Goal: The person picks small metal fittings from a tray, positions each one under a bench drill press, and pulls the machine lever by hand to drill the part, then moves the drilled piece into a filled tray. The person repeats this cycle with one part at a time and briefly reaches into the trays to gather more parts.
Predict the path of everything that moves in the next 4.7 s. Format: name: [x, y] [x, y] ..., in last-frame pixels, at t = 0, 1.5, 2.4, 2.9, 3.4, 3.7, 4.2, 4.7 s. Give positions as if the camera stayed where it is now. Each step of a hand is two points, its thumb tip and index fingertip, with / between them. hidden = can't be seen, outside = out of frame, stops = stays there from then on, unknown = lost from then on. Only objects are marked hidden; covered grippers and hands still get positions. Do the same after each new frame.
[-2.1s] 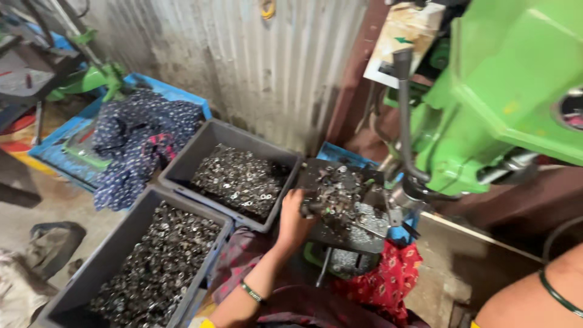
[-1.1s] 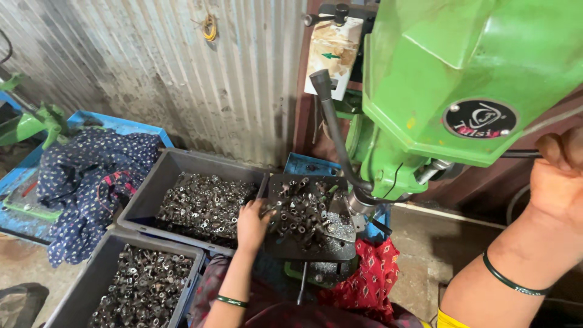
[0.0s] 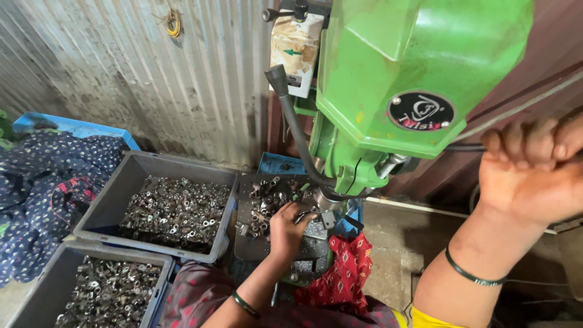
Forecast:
drill press feed lever with black grip: [501, 148] [512, 124] [463, 209] [480, 172] [497, 134] [503, 133] [504, 135] [468, 214]
small metal ring fitting: hidden hidden hidden hidden hidden [292, 214] [312, 213] [312, 209]
left hand: [315, 215]/[307, 207] [313, 219]/[309, 211] [309, 212]/[307, 206] [240, 206]/[233, 187] [244, 234]/[245, 212] [301, 220]/[295, 204] [318, 218]/[310, 207] [317, 218]/[308, 206]
right hand: outside/[549, 177] outside/[551, 134] [499, 250]/[493, 261] unknown

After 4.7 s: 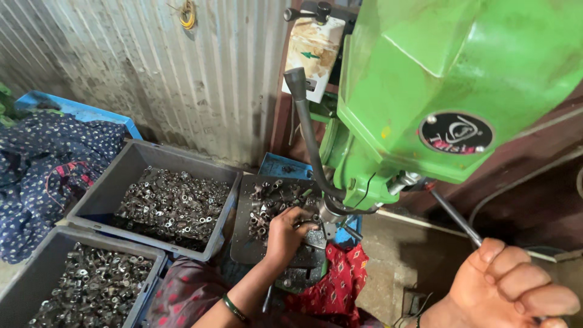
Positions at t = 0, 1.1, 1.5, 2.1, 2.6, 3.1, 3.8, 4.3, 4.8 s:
drill press feed lever with black grip: [478, 241] [530, 168] [530, 167] [487, 232] [479, 237] [525, 167] stops
small metal ring fitting: hidden hidden hidden hidden hidden hidden [289, 229] [312, 222] [313, 223]
left hand: [317, 228]/[308, 215] [307, 226]/[301, 217] [309, 230]/[303, 220] [311, 221]/[308, 214] [311, 222]/[307, 213] [267, 211]/[260, 199] [292, 232]/[288, 222] [301, 231]/[298, 225] [306, 233]/[302, 226]
right hand: [561, 311]/[528, 303] outside outside [577, 305]/[537, 290] [543, 304]/[525, 293] outside/[573, 197] outside/[576, 199] outside/[574, 207] outside/[577, 207]

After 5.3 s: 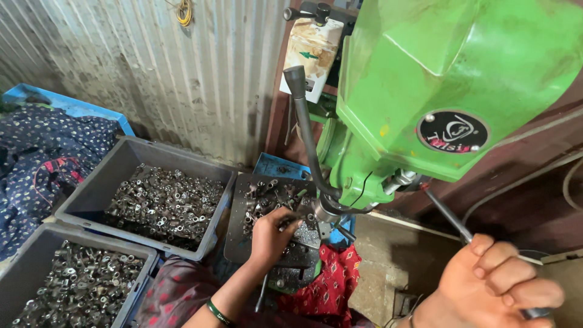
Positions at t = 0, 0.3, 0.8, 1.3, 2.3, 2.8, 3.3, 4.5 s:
drill press feed lever with black grip: [471, 241] [470, 241] [501, 200] [516, 174] [474, 232] [516, 162] [516, 163] [468, 238]
small metal ring fitting: hidden hidden hidden hidden hidden hidden [287, 222] [307, 219]
left hand: [300, 224]/[296, 216] [300, 223]/[296, 216] [304, 216]/[299, 214] [301, 231]/[301, 221] [301, 220]/[301, 210] [265, 222]/[274, 216] [291, 234]/[288, 214] [310, 226]/[302, 215]
right hand: [565, 318]/[520, 297] [545, 318]/[506, 297] outside/[556, 242] outside/[560, 207] [536, 295]/[522, 287] [580, 159]/[558, 193] outside/[565, 187] [527, 300]/[505, 295]

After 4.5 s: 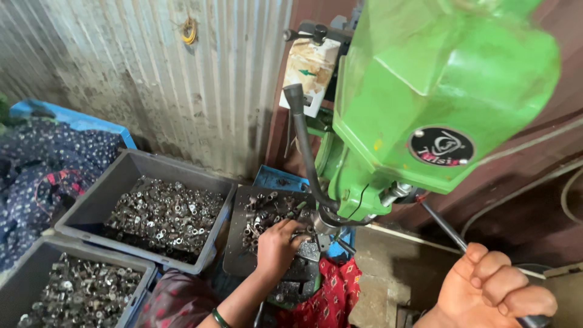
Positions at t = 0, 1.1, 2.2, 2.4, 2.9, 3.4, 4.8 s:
drill press feed lever with black grip: [466, 250] [510, 177] [462, 252] [465, 255] [494, 198] [507, 205] [463, 255]
left hand: [310, 238]/[302, 228] [299, 241]/[295, 230] [298, 232]/[301, 222] [292, 239]/[302, 224] [240, 219]/[233, 206] [273, 198]/[273, 190] [308, 238]/[300, 228]
right hand: [527, 313]/[506, 308] outside/[562, 195] [525, 318]/[495, 303] outside/[491, 302] outside/[552, 227] outside/[564, 231] outside/[497, 308]

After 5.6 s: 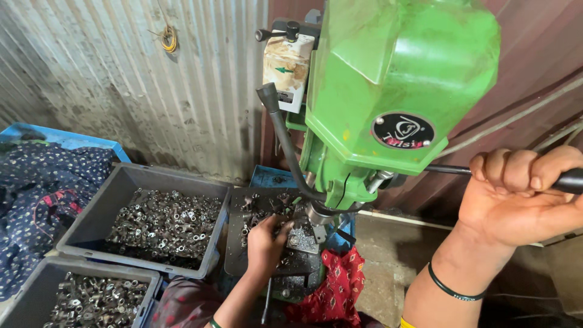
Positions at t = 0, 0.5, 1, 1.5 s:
drill press feed lever with black grip: [487, 173] [487, 174] [452, 229] [479, 186]
left hand: [289, 227]/[286, 220] [301, 232]/[297, 224] [286, 225]/[278, 205] [296, 230]/[291, 216]
right hand: outside/[553, 181] outside/[538, 191] [528, 297]/[486, 279] outside/[544, 213]

